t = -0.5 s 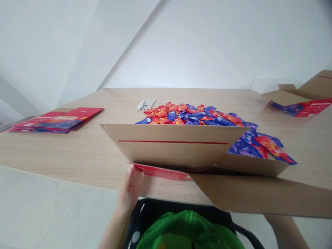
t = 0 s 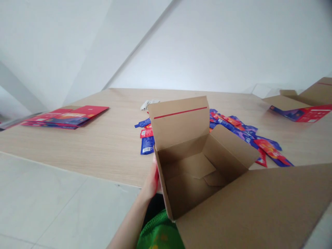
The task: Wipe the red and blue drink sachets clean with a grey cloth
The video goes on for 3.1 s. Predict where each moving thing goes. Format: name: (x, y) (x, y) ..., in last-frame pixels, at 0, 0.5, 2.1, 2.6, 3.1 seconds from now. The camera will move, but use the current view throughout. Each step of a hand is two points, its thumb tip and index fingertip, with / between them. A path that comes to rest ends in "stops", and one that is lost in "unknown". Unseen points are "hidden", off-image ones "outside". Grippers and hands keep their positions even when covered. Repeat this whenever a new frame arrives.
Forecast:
red and blue cardboard box: (203, 164) (199, 168) (202, 168) (199, 167) (195, 178)

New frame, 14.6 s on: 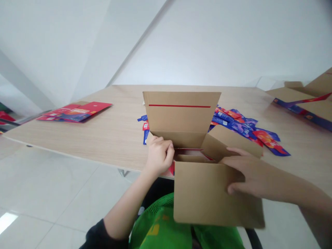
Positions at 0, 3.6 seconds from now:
red and blue cardboard box: (195, 152) (180, 150)
left hand: (172, 145)/(169, 156) (153, 160)/(161, 148)
right hand: (230, 190)/(218, 167) (195, 157)/(193, 156)

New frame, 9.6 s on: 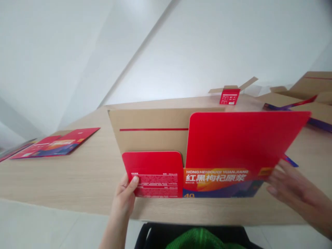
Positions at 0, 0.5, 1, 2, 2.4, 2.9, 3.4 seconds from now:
red and blue cardboard box: (200, 156) (201, 169) (203, 189) (206, 192) (213, 202) (209, 185) (211, 194)

